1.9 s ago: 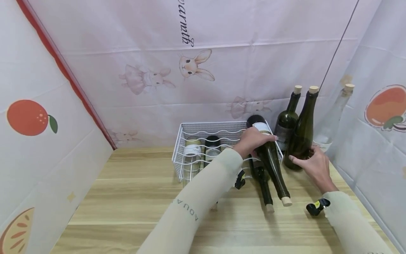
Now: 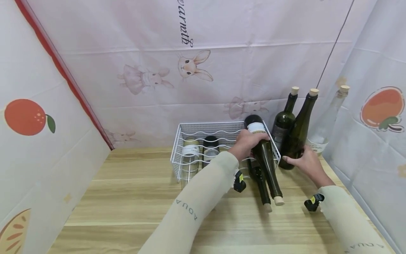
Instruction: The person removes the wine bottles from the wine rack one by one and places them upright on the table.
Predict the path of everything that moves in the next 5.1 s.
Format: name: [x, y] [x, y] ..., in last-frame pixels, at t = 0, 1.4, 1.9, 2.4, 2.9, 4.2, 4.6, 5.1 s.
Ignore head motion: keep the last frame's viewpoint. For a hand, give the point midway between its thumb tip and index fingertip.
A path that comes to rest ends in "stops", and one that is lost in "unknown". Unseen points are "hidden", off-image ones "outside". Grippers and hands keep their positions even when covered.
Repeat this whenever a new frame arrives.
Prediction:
tall green bottle with white and gold label: [263, 152] [250, 143] [246, 143] [240, 142] [233, 144] [223, 140] stops
left hand: [260, 137] [251, 131] [249, 132] [245, 134] [239, 132] [239, 132] [242, 133] [243, 135]
right hand: [286, 153] [291, 155] [290, 160] [282, 145] [271, 140] [250, 136] stops

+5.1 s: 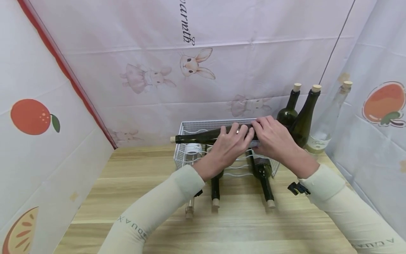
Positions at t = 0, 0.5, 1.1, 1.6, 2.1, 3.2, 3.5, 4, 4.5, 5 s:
tall green bottle with white and gold label: [227, 135] [228, 133] [232, 132] [248, 130] [266, 127] [302, 118] [310, 120] [325, 122] [325, 126] [329, 134]
left hand: [246, 132] [247, 134] [248, 135] [246, 132] [239, 134] [194, 131] [186, 134] [177, 139] [177, 144] [178, 148]
right hand: [251, 136] [252, 137] [258, 138] [271, 137] [286, 138] [308, 141] [312, 143] [317, 147] [316, 151] [318, 157]

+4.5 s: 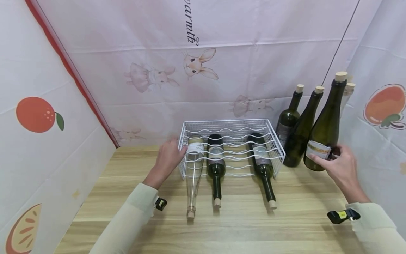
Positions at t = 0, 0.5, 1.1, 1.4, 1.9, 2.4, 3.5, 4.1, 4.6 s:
tall green bottle with white and gold label: [326, 128] [330, 135] [328, 141] [328, 144] [327, 144] stops
right hand: [317, 152] [319, 157] [314, 163] [314, 165] [313, 168] [313, 169] [287, 177] [270, 174] [263, 175]

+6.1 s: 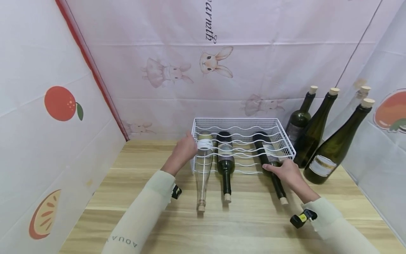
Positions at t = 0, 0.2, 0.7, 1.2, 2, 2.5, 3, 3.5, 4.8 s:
green bottle with cream and purple label: [270, 162] [272, 164] [273, 167] [275, 170] [274, 172] [276, 175] [275, 176] [278, 176] [273, 172]
left hand: [189, 141] [189, 140] [189, 140] [189, 140] [189, 140] [189, 140] [190, 142] [195, 137] [232, 159]
right hand: [267, 168] [270, 172] [272, 172] [276, 175] [278, 180] [281, 183] [281, 183] [284, 182] [280, 176]

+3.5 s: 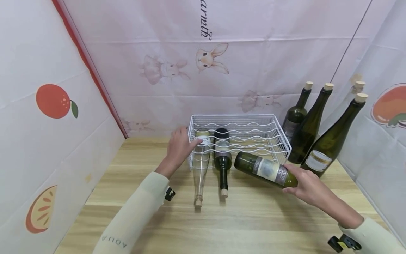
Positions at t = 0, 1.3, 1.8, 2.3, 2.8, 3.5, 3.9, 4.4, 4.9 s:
green bottle with cream and purple label: [273, 171] [269, 167] [259, 163] [255, 160] [248, 158] [243, 150] [239, 146] [223, 134] [207, 124]
left hand: [192, 134] [228, 155] [241, 159] [244, 159] [238, 155] [231, 147] [225, 144] [209, 135] [193, 130]
right hand: [279, 178] [275, 172] [266, 167] [261, 165] [254, 162] [251, 157] [248, 158] [233, 168] [230, 164]

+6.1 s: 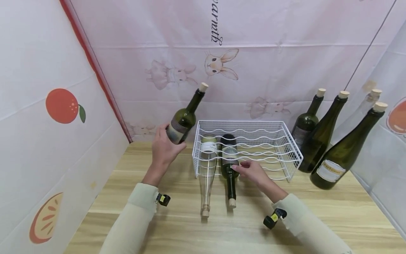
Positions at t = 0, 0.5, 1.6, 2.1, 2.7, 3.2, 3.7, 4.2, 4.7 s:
green bottle with cream and purple label: [182, 123] [169, 123] [139, 130] [138, 131] [135, 131] stops
dark green bottle with grey label: [230, 164] [230, 164] [230, 164] [230, 163] [231, 163] [232, 162] [232, 162] [234, 164] [239, 166]
left hand: [174, 134] [164, 133] [138, 136] [136, 137] [135, 137] [134, 138] [134, 138] [134, 139] [134, 141]
right hand: [234, 165] [228, 168] [225, 166] [224, 165] [228, 163] [229, 162] [229, 164] [231, 163] [237, 166]

